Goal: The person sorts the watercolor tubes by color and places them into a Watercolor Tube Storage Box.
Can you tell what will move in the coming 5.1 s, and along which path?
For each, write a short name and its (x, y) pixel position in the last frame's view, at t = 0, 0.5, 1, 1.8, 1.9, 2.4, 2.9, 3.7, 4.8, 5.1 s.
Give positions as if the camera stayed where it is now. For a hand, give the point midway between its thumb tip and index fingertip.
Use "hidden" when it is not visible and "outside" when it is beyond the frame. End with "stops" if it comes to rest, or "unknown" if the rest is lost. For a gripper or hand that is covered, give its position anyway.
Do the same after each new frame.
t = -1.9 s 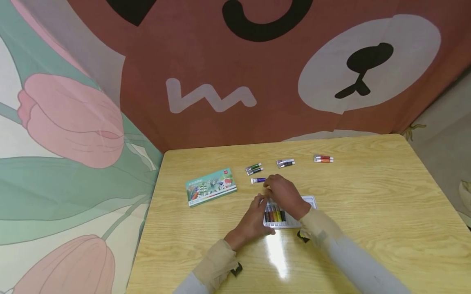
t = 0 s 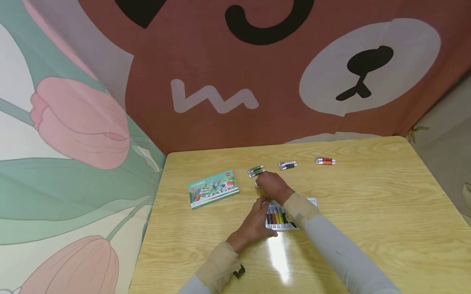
purple paint tube: (261, 183) (264, 181) (274, 179) (286, 203) (286, 206) (289, 213) (289, 215) stops
right hand: (265, 189) (268, 186) (276, 182) (288, 204) (289, 206) (290, 215) (290, 217) (291, 220) stops

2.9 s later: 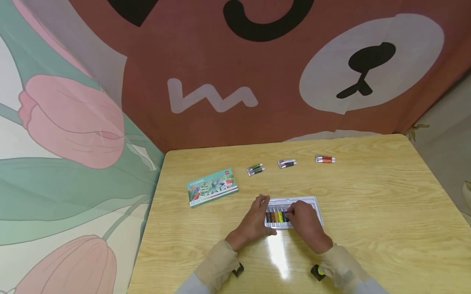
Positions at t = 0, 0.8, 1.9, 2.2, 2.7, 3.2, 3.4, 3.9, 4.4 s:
right hand: (290, 216) (291, 219) (292, 219) (292, 219) (291, 218) (293, 210) (307, 185) (327, 162) (328, 164)

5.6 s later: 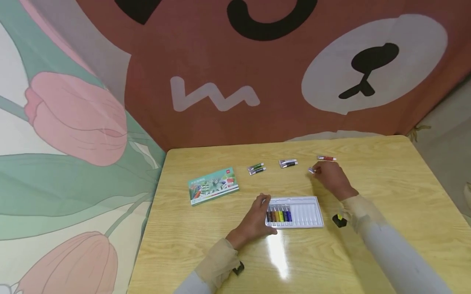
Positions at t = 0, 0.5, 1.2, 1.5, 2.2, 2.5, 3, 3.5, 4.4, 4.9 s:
orange paint tube: (314, 171) (303, 195) (298, 210) (295, 213) stops
right hand: (315, 172) (305, 197) (297, 213) (297, 215) (294, 217) (295, 217) (296, 219) (297, 219) (307, 192) (328, 159)

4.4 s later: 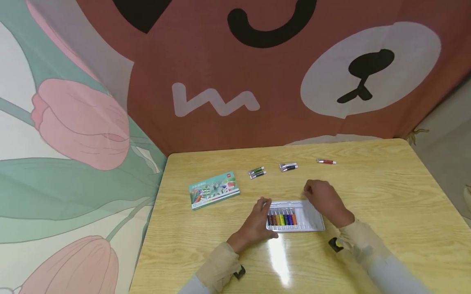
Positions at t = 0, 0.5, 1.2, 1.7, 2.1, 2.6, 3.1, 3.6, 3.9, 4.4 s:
red paint tube: (327, 162) (327, 162) (323, 164) (324, 166) (320, 164) (308, 191) (302, 208) (300, 214) (299, 216) (298, 218)
right hand: (307, 195) (327, 162) (327, 166) (326, 167) (322, 167) (309, 193) (302, 209) (300, 216) stops

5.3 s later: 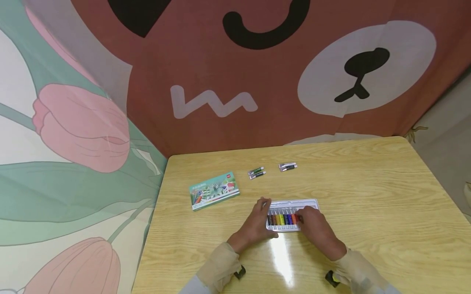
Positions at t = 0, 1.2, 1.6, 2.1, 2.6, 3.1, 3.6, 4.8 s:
black paint tube: (289, 167) (289, 167) (289, 167) (289, 167) (287, 169) (288, 173) (291, 176) (303, 208)
right hand: (300, 221) (301, 221) (298, 207) (295, 168) (293, 171) (291, 173) (291, 175) (303, 209)

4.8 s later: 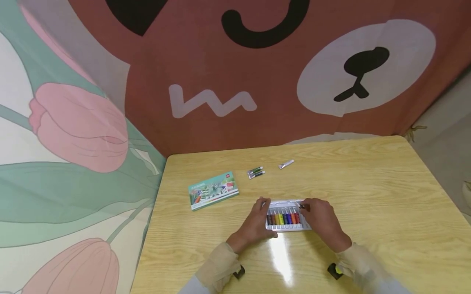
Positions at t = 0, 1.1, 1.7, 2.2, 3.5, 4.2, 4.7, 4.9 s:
black paint tube: (302, 207) (302, 216) stops
right hand: (302, 209) (303, 219) (306, 223) (305, 222) (292, 165) (290, 171) (293, 172) (293, 173)

